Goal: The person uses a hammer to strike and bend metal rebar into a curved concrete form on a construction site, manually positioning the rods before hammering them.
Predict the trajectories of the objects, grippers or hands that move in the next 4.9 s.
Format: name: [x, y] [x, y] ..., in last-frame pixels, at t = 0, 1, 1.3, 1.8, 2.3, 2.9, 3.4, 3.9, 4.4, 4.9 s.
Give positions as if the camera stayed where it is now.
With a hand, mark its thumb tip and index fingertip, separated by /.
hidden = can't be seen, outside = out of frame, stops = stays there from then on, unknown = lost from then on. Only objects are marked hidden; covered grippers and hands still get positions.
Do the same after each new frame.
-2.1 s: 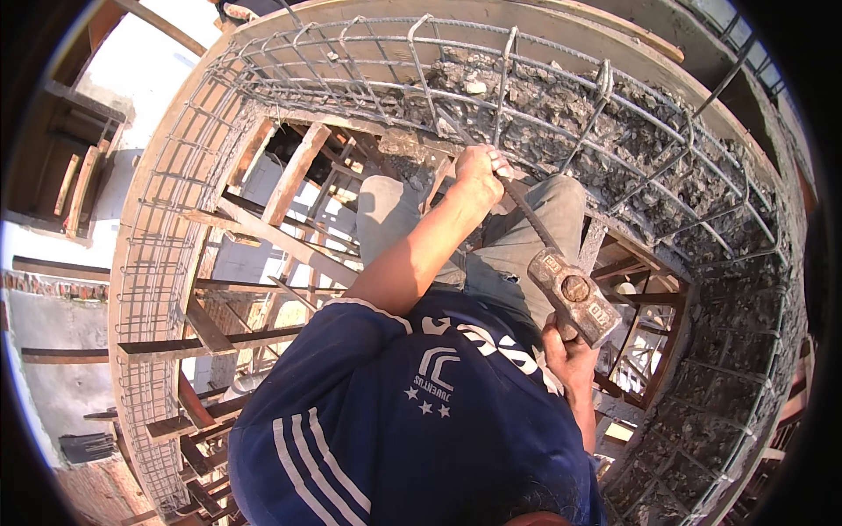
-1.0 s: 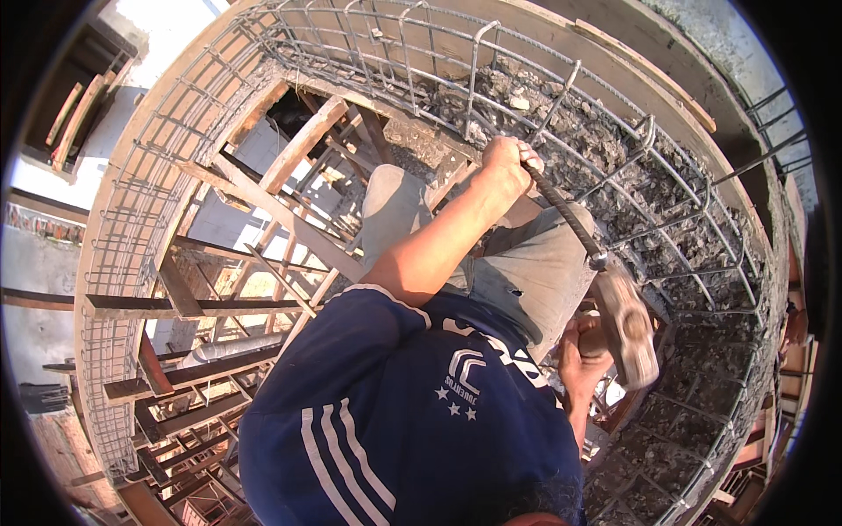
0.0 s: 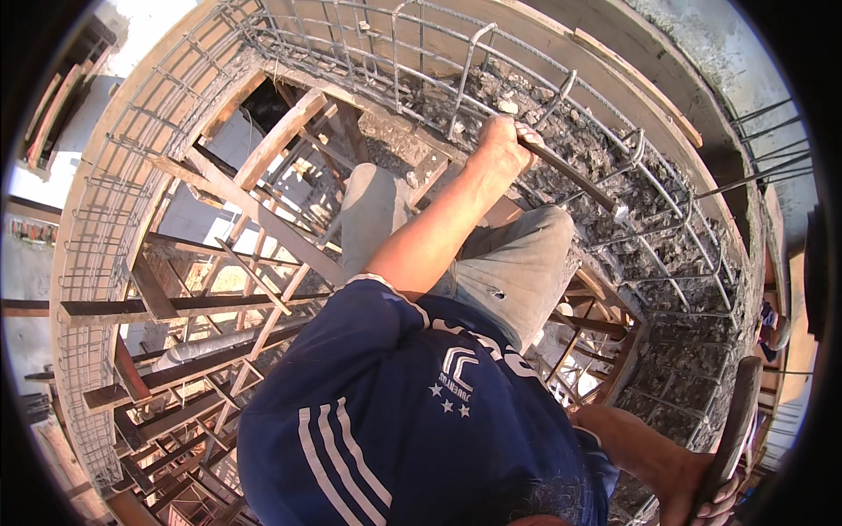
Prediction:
short sledgehammer with wooden handle: [730, 454] [685, 209] [700, 207] hidden [693, 301] [732, 274] [791, 368] [679, 238] [603, 228] [700, 403]
long steel rebar chisel: [537, 147] [548, 148] [558, 136] [571, 133] [589, 212] [503, 118] [488, 128] [493, 165] [485, 131] [492, 123]
left hand: [513, 117]/[511, 122] [562, 167]/[544, 134] [608, 152]/[578, 146] [611, 139]/[590, 138] [618, 235]/[596, 223] [568, 118]/[525, 128] [531, 129]/[495, 137] [530, 161]/[498, 163] [535, 127]/[510, 136] [533, 113]/[505, 128]
right hand: [713, 498]/[703, 493] [623, 194]/[636, 190] [628, 205]/[668, 171] unknown

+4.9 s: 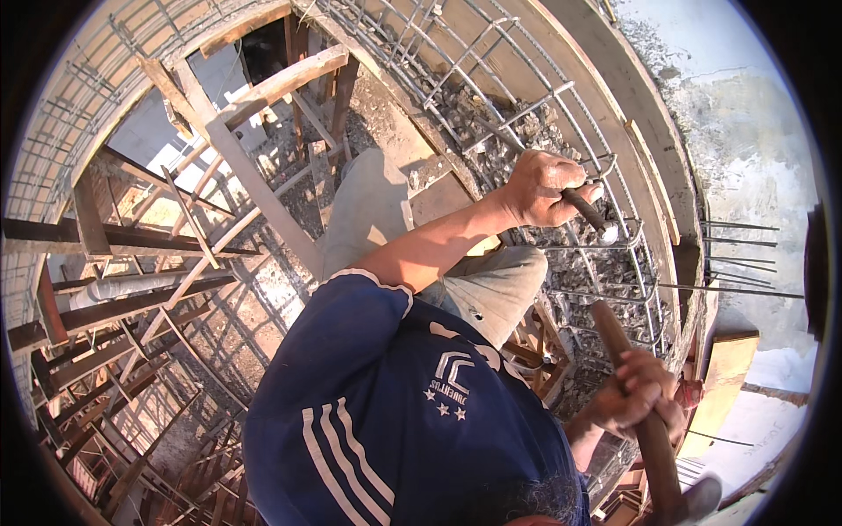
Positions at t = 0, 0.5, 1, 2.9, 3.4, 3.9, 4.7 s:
short sledgehammer with wooden handle: [653, 434] [755, 462] [748, 456] [651, 325] [757, 423] [771, 442] [506, 315]
long steel rebar chisel: [553, 181] [551, 173] [549, 162] [529, 152] [542, 156] [526, 150] [492, 205]
left hand: [592, 192]/[562, 192] [591, 180]/[568, 183] [591, 171]/[566, 176] [581, 151]/[557, 159] [577, 152]/[553, 157] [571, 161]/[547, 164] [529, 273]/[504, 253]
right hand: [644, 387]/[649, 390] [720, 451]/[723, 447] [739, 476]/[731, 481] [608, 332]/[620, 305] [672, 363]/[692, 354] [747, 479]/[740, 472] [485, 345]/[486, 346]

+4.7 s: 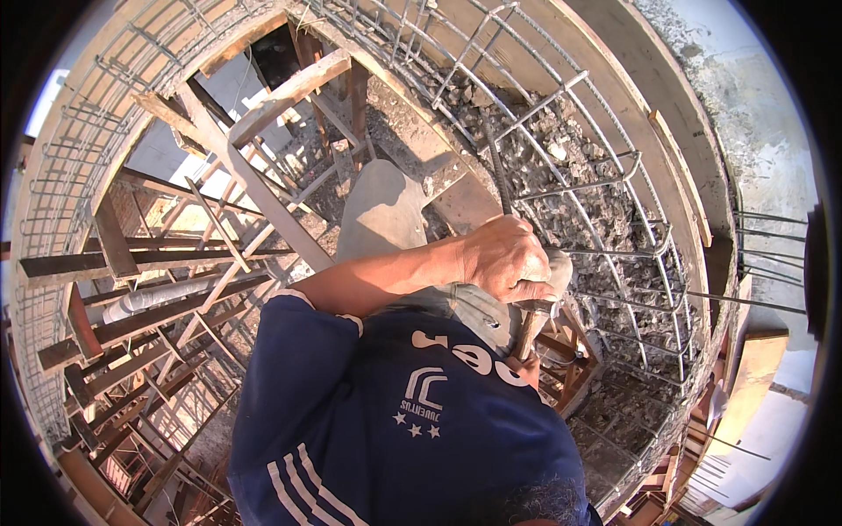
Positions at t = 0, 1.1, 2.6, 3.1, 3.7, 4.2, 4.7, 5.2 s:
short sledgehammer with wooden handle: [531, 326] [515, 321] stops
long steel rebar chisel: [510, 224] [464, 200] [383, 143] [382, 175] [329, 154] [334, 72] [317, 28] [335, 45]
left hand: [548, 299]/[523, 276] [471, 262]/[467, 240] [378, 150]/[368, 156] [365, 191]/[349, 198] [317, 173]/[305, 186] [352, 75]/[339, 76] [338, 35]/[309, 29] [353, 49]/[330, 46]

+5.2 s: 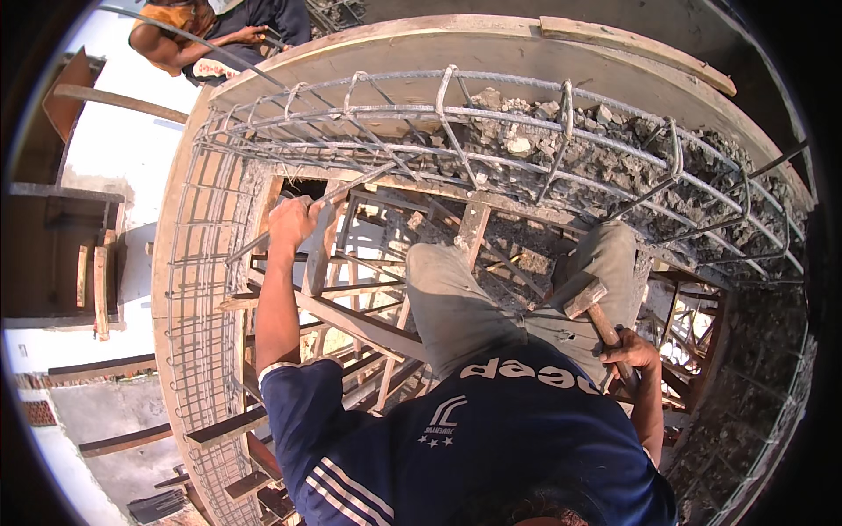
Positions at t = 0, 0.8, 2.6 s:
short sledgehammer with wooden handle: [600, 321] [601, 319] [621, 290]
long steel rebar chisel: [305, 212] [394, 239] [332, 185]
left hand: [318, 205]/[304, 213] [395, 236]/[387, 248] [327, 184]/[315, 170]
right hand: [603, 360]/[609, 360] [603, 358]/[610, 359] [608, 366]/[616, 342]

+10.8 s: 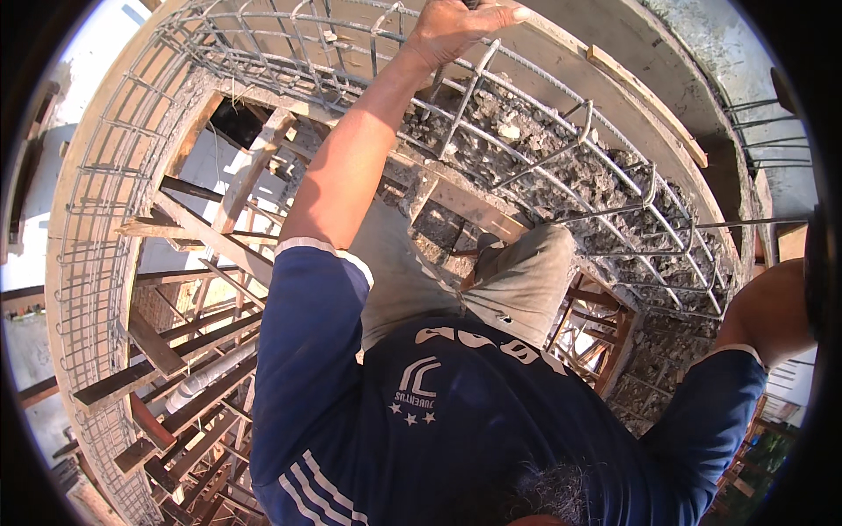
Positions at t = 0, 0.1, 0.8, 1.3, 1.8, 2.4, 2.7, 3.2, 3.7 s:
short sledgehammer with wooden handle: hidden hidden [518, 319] [513, 301] [517, 302] [744, 375] [578, 223] [585, 246] [569, 283]
long steel rebar chisel: [450, 39] [452, 43] [435, 12] outside [466, 122] [471, 150] [471, 163] [488, 181] [513, 172]
left hand: [505, 12]/[493, 21] [491, 19]/[478, 25] outside/[446, 13] unknown

